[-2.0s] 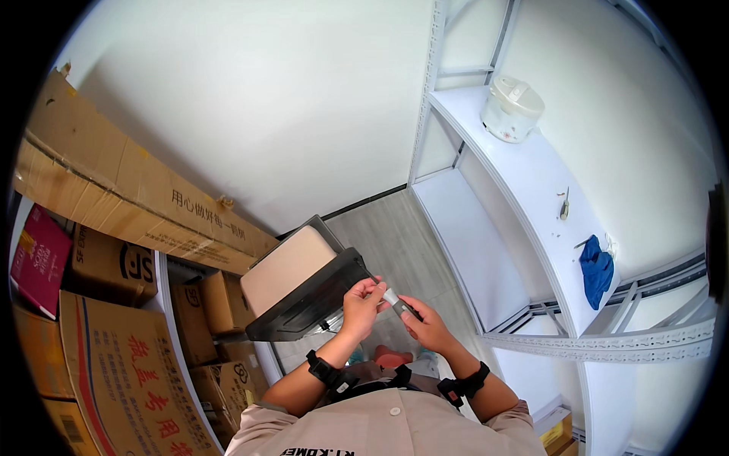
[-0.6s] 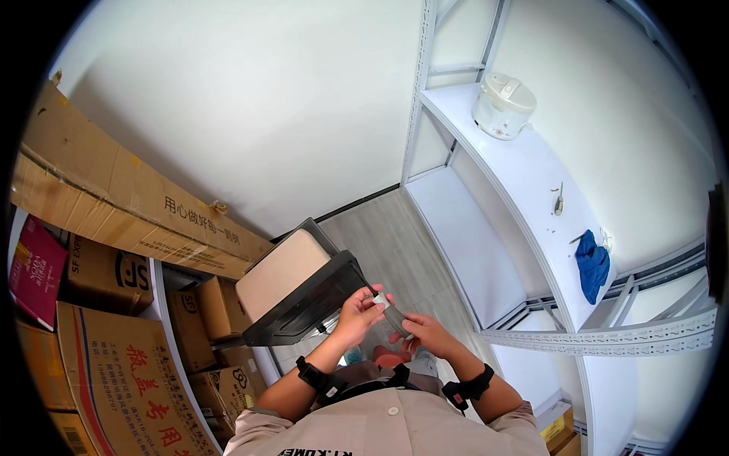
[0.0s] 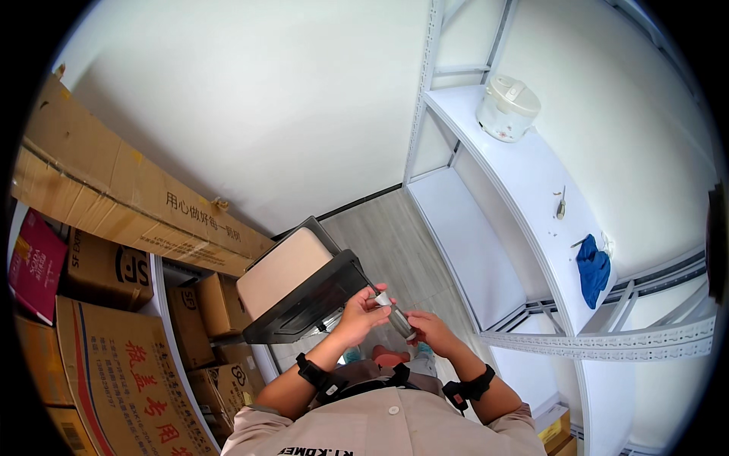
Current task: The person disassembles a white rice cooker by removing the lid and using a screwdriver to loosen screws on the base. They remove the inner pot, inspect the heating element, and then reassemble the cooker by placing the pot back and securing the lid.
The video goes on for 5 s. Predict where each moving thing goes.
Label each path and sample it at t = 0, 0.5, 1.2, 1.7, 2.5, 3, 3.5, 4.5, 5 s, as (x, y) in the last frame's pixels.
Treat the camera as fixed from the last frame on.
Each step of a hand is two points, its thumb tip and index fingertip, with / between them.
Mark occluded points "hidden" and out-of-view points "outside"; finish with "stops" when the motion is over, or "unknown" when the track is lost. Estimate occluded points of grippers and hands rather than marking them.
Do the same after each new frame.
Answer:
right hand: (405, 320)/(397, 317) (397, 333)/(397, 317) (400, 330)/(396, 320) (404, 323)/(396, 321) (405, 328)/(395, 320) (403, 329)/(396, 317) (401, 335)/(397, 324) (405, 330)/(397, 329) (407, 332)/(399, 328)

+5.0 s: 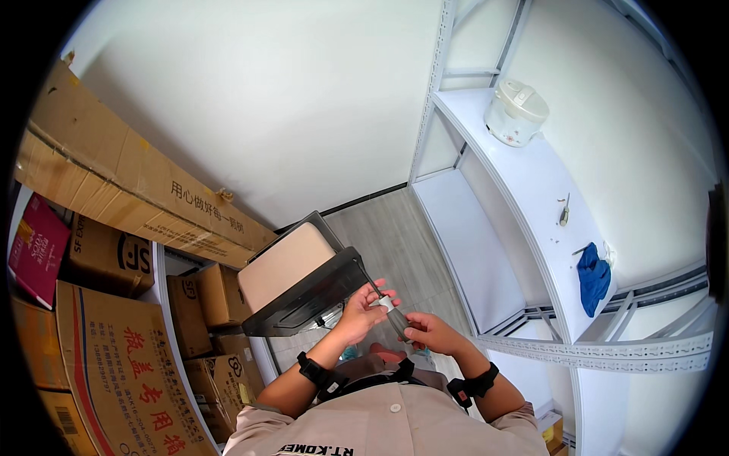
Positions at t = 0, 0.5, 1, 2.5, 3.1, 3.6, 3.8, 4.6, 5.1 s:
grey-handled screwdriver: (387, 304) (382, 308) (389, 310) (570, 311) (573, 306) (565, 299) (565, 294) (570, 296) (573, 302)
left hand: (386, 308)/(384, 282) (354, 271)/(361, 266) (351, 266)/(362, 267) (549, 279)/(549, 277) (554, 276)/(554, 270) (539, 250)/(539, 239) (538, 250)/(537, 242) (544, 248)/(544, 245) (558, 249)/(560, 255)
right hand: (405, 331)/(398, 326) (402, 333)/(394, 334) (411, 335)/(401, 326) (569, 340)/(567, 326) (569, 333)/(569, 320) (565, 324)/(563, 313) (565, 321)/(562, 309) (568, 323)/(567, 309) (570, 328)/(570, 315)

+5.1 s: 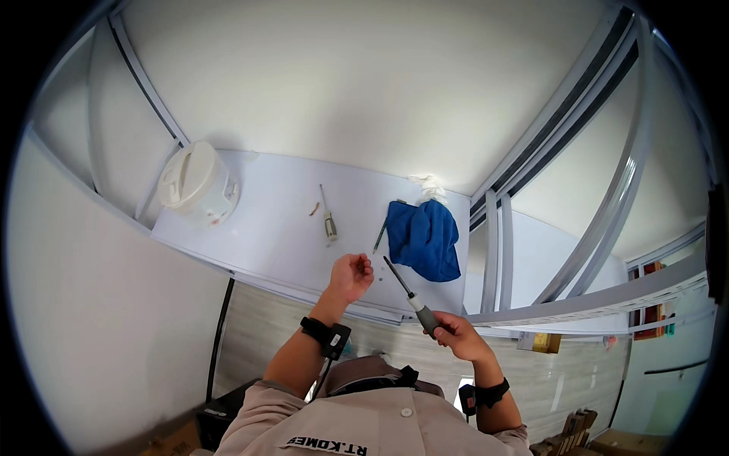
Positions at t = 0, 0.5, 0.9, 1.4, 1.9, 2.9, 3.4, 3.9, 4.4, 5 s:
grey-handled screwdriver: (416, 302) (423, 304) (419, 303) (406, 300) (407, 295) (270, 231) (252, 181) (259, 175) (243, 194) (212, 193)
white rice cooker: (198, 184) (198, 184) (198, 184) (198, 184) (198, 184) (198, 184) (198, 184) (207, 182) (205, 204) (204, 205)
left hand: (359, 253)/(365, 257) (386, 270)/(379, 267) (330, 250)/(332, 252) (336, 247)/(326, 246) (338, 260)/(340, 264) (199, 277)/(205, 269) (177, 206)/(182, 208) (189, 208)/(195, 211) (199, 237)/(202, 234) (198, 235)/(200, 231)
right hand: (434, 332)/(423, 317) (439, 335)/(430, 320) (438, 333)/(428, 317) (426, 328)/(415, 315) (425, 326)/(416, 312) (251, 252)/(250, 250) (238, 205)/(249, 164) (245, 201)/(250, 166) (233, 210)/(236, 197) (203, 216)/(215, 211)

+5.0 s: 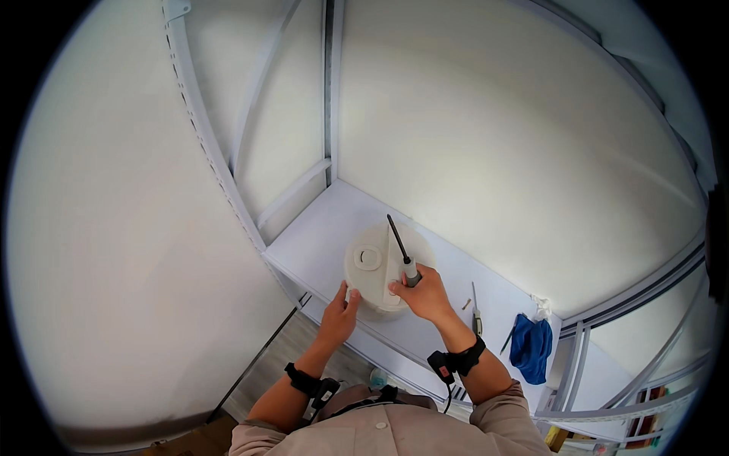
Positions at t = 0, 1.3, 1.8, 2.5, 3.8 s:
grey-handled screwdriver: (409, 266) (433, 213) (429, 216) (428, 220) (405, 253)
white rice cooker: (388, 270) (397, 263) (399, 262) (400, 262) (400, 252)
left hand: (355, 291)/(341, 280) (398, 277)/(410, 260) (403, 281)/(410, 249) (407, 278)/(412, 248) (379, 305)/(361, 254)
right hand: (392, 285)/(404, 284) (408, 245)/(428, 241) (405, 246)/(425, 243) (403, 250)/(424, 245) (393, 276)/(401, 269)

